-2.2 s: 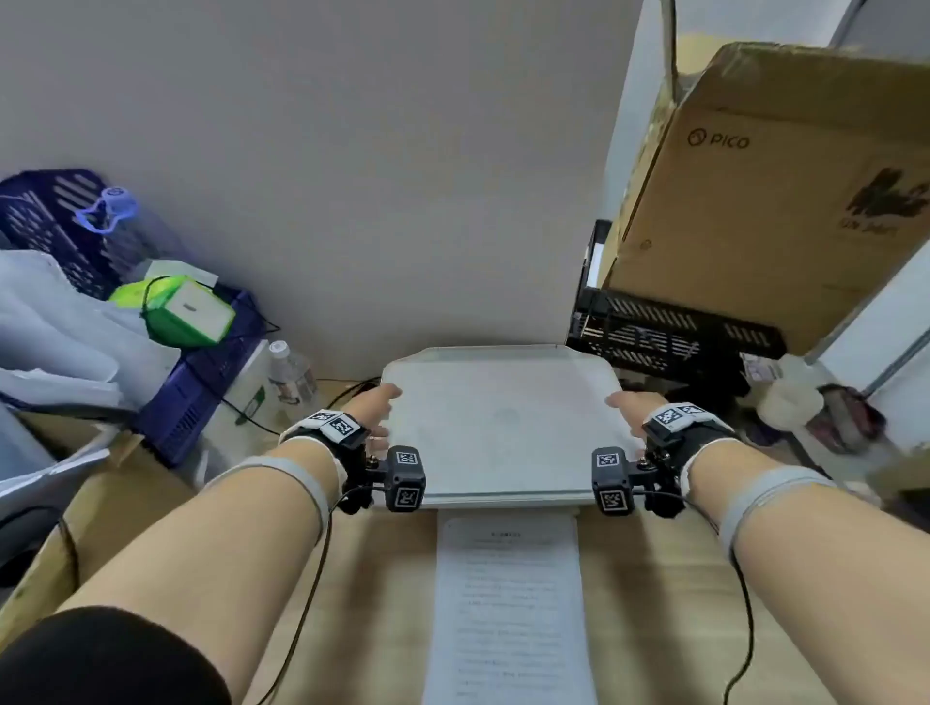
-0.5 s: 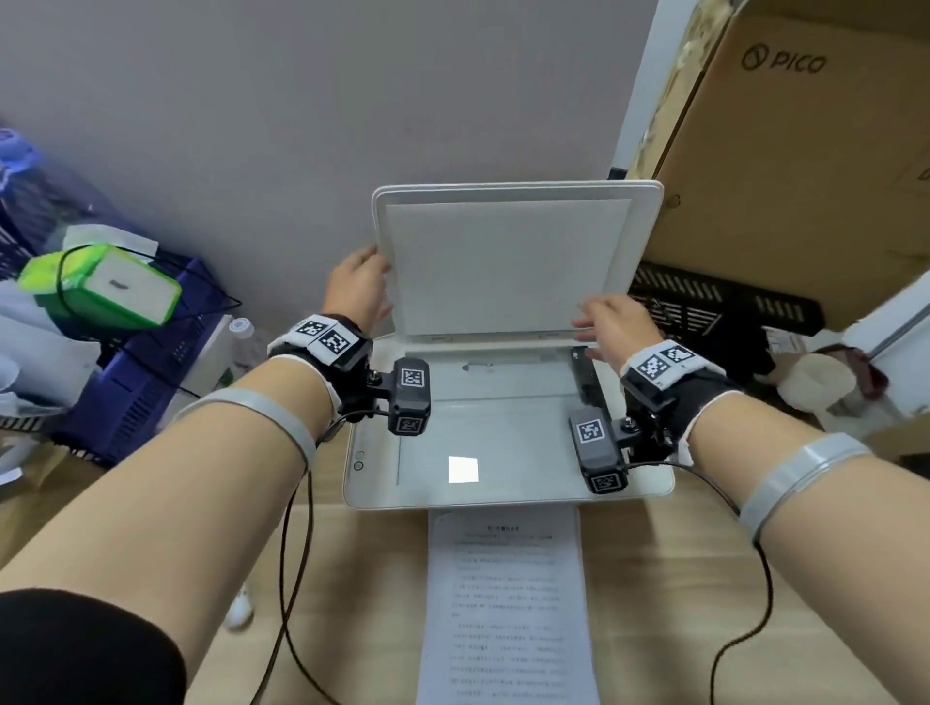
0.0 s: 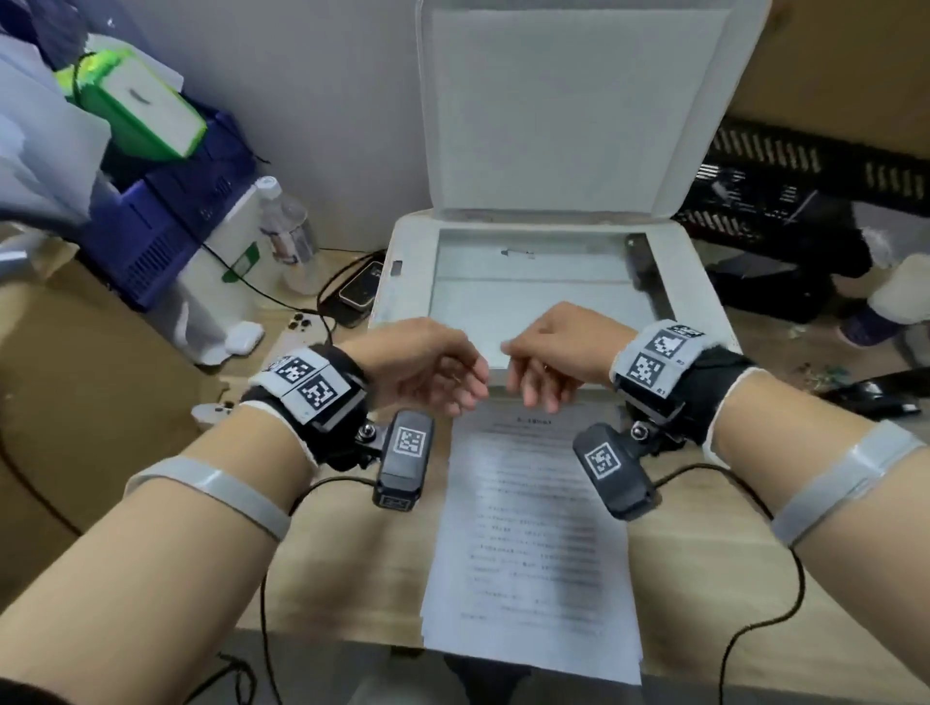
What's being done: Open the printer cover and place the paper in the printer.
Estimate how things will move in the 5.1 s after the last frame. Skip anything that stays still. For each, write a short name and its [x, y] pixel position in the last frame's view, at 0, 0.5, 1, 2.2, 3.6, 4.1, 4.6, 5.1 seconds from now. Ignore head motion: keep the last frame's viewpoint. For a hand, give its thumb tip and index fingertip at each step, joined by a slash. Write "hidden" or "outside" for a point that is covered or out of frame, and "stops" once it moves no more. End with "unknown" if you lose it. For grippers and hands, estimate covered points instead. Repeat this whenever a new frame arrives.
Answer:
white printer cover: [574, 105] [574, 105] [574, 105] [574, 105] [574, 105] [576, 134] [518, 254] [552, 287]
sheet with lines of text: [535, 531] [534, 504] [547, 523] [564, 220] [541, 304] [541, 304] [541, 304] hidden
left hand: [475, 357]/[485, 376] [462, 483]/[461, 473] [481, 504]/[463, 476] [447, 242]/[449, 226] [442, 192]/[418, 156] [435, 155]/[431, 146] [358, 286]/[386, 257] [371, 310]/[396, 295]
right hand: [504, 344]/[514, 387] [595, 504]/[636, 516] [647, 527]/[650, 544] [743, 230]/[695, 200] [568, 222]/[567, 180] [574, 118]/[576, 16] [536, 294]/[529, 277] [512, 317]/[517, 311]

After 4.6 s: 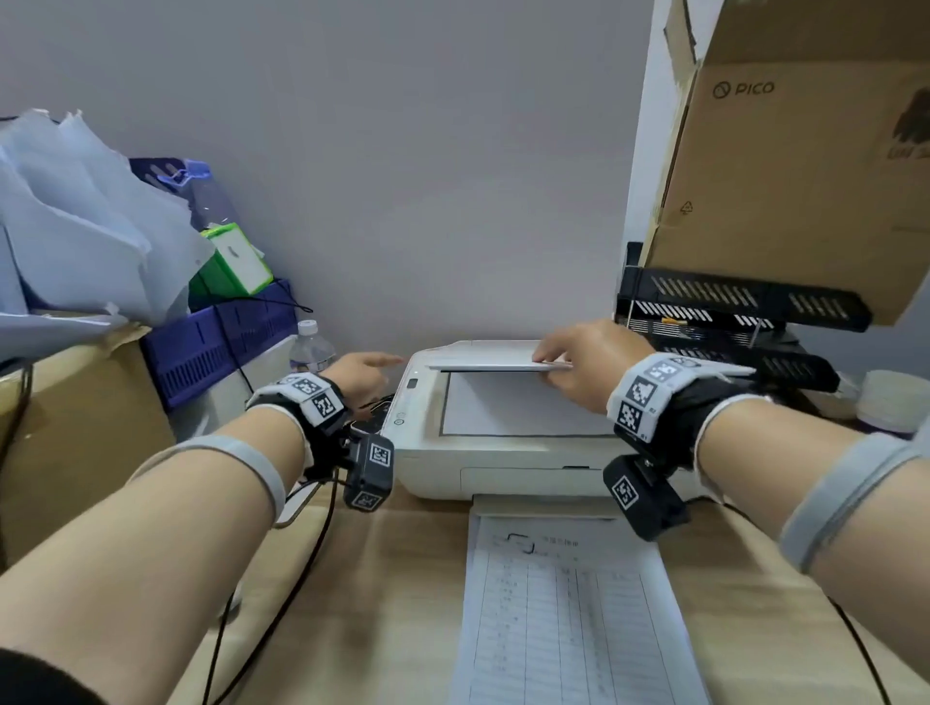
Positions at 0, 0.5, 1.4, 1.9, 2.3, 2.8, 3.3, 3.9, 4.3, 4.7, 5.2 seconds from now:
white printer cover: [523, 355] [556, 388] [567, 393] stops
left hand: [378, 387]/[405, 365] [389, 403]/[412, 395] [391, 403]/[415, 398] [388, 402]/[411, 397] [391, 411]/[412, 401] [387, 403]/[411, 398] [381, 410]/[411, 399] [383, 406]/[413, 399] [383, 406]/[413, 397] [384, 409]/[411, 397] [407, 391]/[421, 382]
right hand: [544, 368]/[536, 359] [524, 402]/[527, 406] [531, 408]/[527, 403] [531, 410]/[525, 402] [533, 409]/[527, 401] [532, 410]/[526, 403] [533, 412]/[528, 403] [506, 437]/[522, 401] [507, 438]/[521, 406] [507, 440]/[517, 411] [507, 435]/[517, 420]

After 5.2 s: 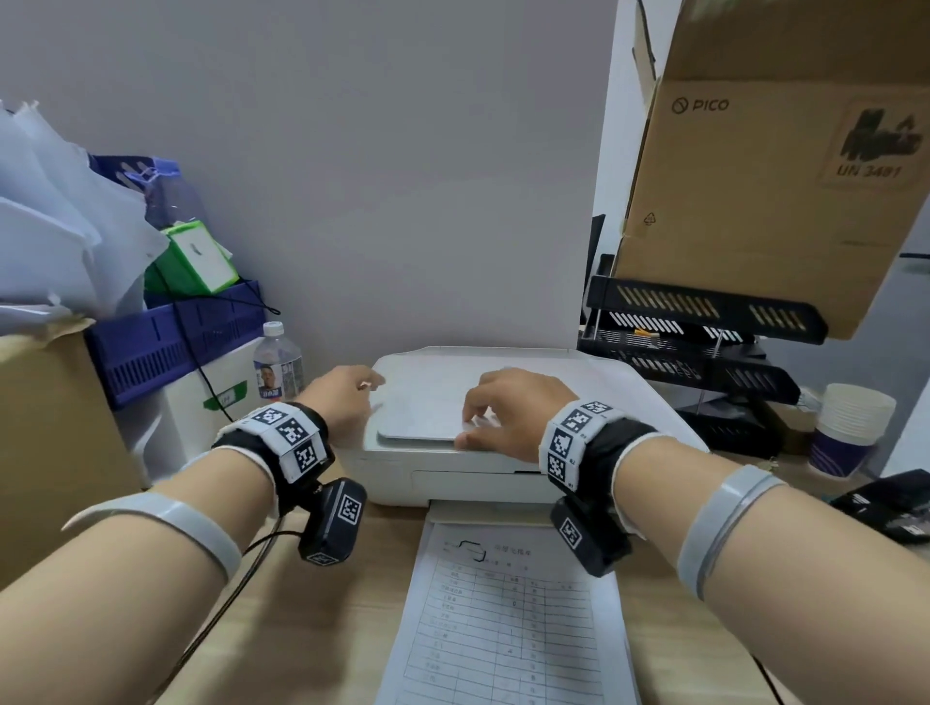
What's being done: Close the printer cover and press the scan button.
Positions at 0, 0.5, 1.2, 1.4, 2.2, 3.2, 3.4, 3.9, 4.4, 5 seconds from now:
white printer cover: [523, 394] [528, 300] [518, 280] stops
sheet with lines of text: hidden [502, 397] [502, 389] [501, 392] [607, 357] outside outside outside stops
sheet with a table and blue stamps: [511, 632] [511, 632] [511, 632] [511, 632] [511, 632] [511, 632] [511, 632] [511, 632] [504, 668] outside
left hand: [362, 392]/[380, 384] [391, 319]/[408, 293] [423, 287]/[409, 252] [422, 309]/[438, 293] [514, 289]/[510, 319] [781, 577]/[770, 542] [783, 570]/[767, 516] [599, 550]/[604, 542] [460, 553]/[463, 523] [538, 543]/[566, 498]
right hand: [454, 436]/[468, 422] [494, 287]/[486, 267] [513, 390]/[521, 393] [497, 429]/[515, 403] [698, 327]/[713, 357] outside outside [634, 626]/[653, 637] [597, 618]/[619, 641] [565, 606]/[569, 616]

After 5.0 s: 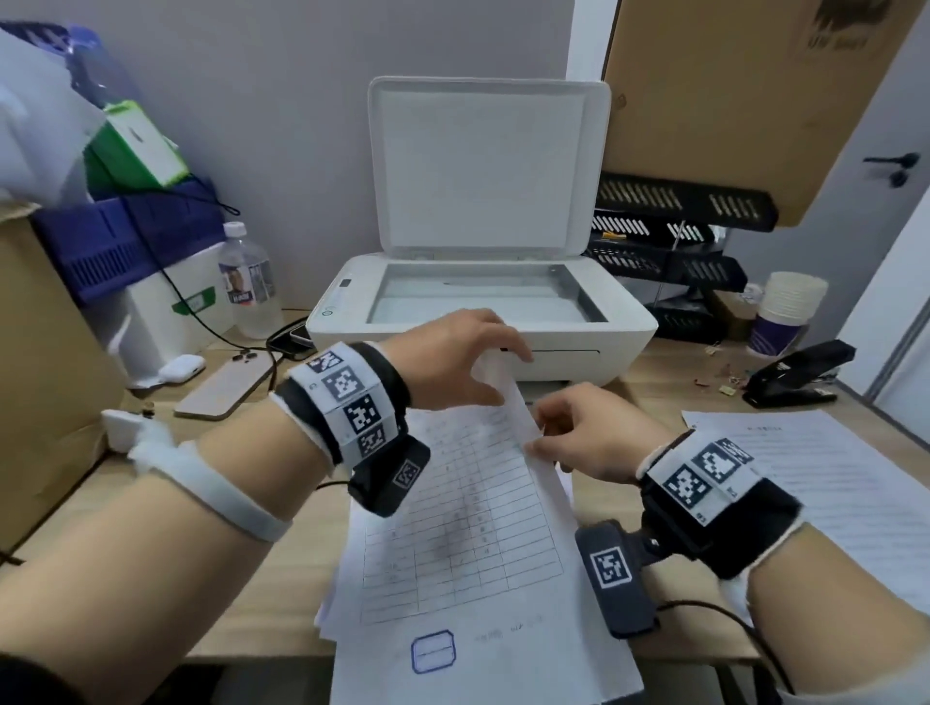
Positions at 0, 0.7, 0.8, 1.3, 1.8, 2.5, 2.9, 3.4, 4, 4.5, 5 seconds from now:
white printer cover: [487, 169] [487, 169] [487, 169] [487, 169] [487, 169] [487, 169] [491, 174] [465, 258] [500, 285] stops
sheet with a table and blue stamps: [465, 531] [482, 192] [483, 180] [483, 275] [483, 290] [466, 281] [466, 281] [466, 281] hidden hidden hidden
left hand: [504, 396]/[529, 359] [384, 86]/[382, 86] [372, 93]/[375, 90] [398, 284]/[406, 284] [411, 310]/[413, 315] [397, 176]/[368, 161] [379, 179]/[375, 156] [335, 268]/[351, 258] [316, 298]/[340, 289] stops
right hand: [527, 445]/[530, 452] [628, 139]/[592, 148] [613, 108]/[588, 103] [578, 293]/[552, 291] [570, 309]/[558, 306] [508, 190]/[504, 168] [473, 149]/[463, 76] [448, 281]/[446, 263] [455, 303]/[452, 298] stops

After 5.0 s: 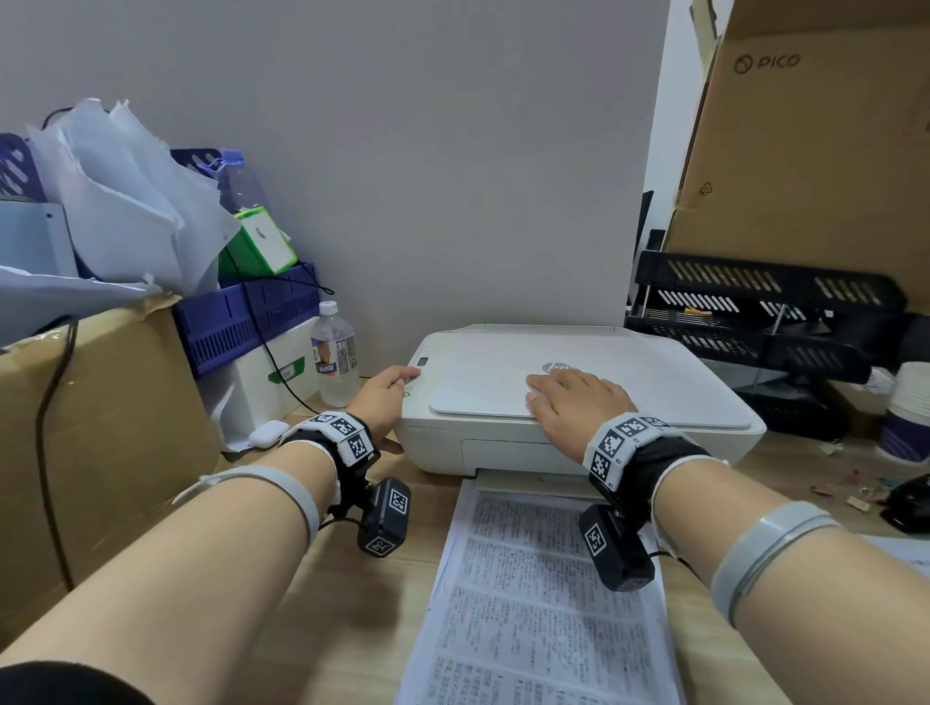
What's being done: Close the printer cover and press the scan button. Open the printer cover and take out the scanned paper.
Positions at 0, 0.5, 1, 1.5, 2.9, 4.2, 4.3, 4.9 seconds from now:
white printer cover: [580, 372] [580, 372] [580, 372] [580, 372] [580, 372] [556, 305] [571, 284] [564, 250]
left hand: [397, 379]/[420, 373] [397, 378]/[415, 368] [399, 377]/[412, 364] [398, 376]/[410, 365] [397, 377]/[412, 364] [449, 306]/[453, 308] [451, 278]/[454, 282] [461, 260]/[473, 248]
right hand: [535, 391]/[529, 378] [536, 392]/[530, 379] [535, 392]/[529, 379] [536, 393]/[530, 379] [526, 400]/[530, 378] [533, 276]/[549, 278] [554, 247]/[553, 246] [562, 374]/[568, 370]

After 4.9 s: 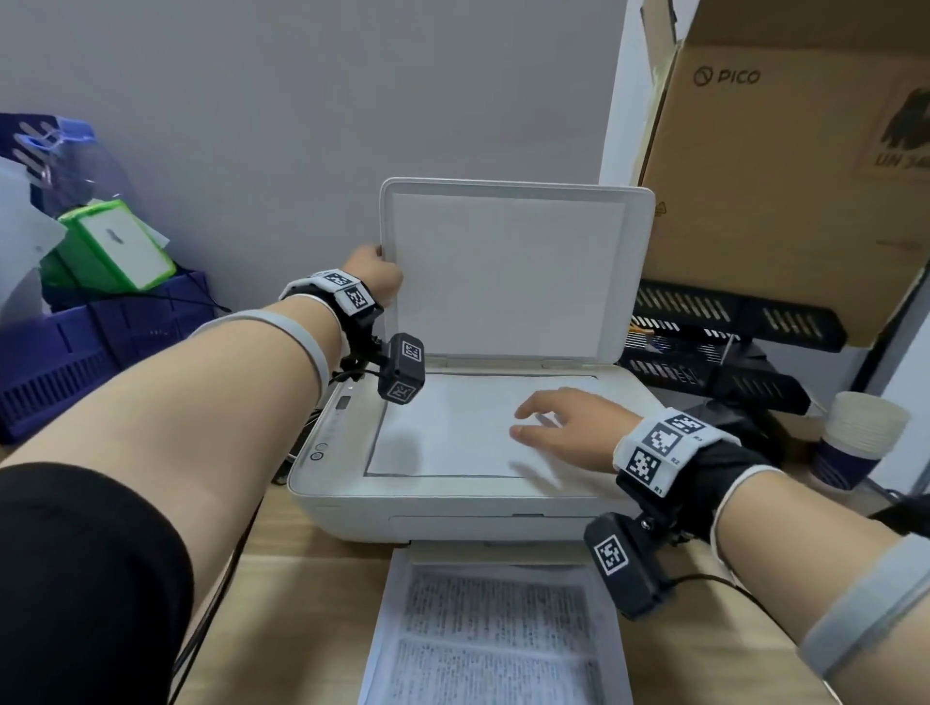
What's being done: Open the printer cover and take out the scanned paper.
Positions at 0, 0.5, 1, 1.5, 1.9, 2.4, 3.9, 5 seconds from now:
white printer cover: [511, 273] [522, 290] stops
sheet with a table and blue stamps: [494, 426] [491, 462] [617, 369] outside outside outside stops
sheet with dense text blocks: [498, 654] [498, 654] [498, 654] [498, 654] [498, 654] [498, 654] [502, 420] [502, 410]
left hand: [390, 279]/[406, 265] [429, 356]/[442, 348] [448, 281]/[455, 322] [734, 434]/[742, 424] [823, 592]/[816, 559] [774, 617]/[780, 561] [443, 319]/[429, 313] [432, 473]/[442, 456]
right hand: [513, 427]/[517, 417] [531, 530]/[519, 446] [704, 338]/[702, 371] outside outside [865, 637]/[865, 654] [659, 407]/[696, 443] [626, 464]/[629, 473]

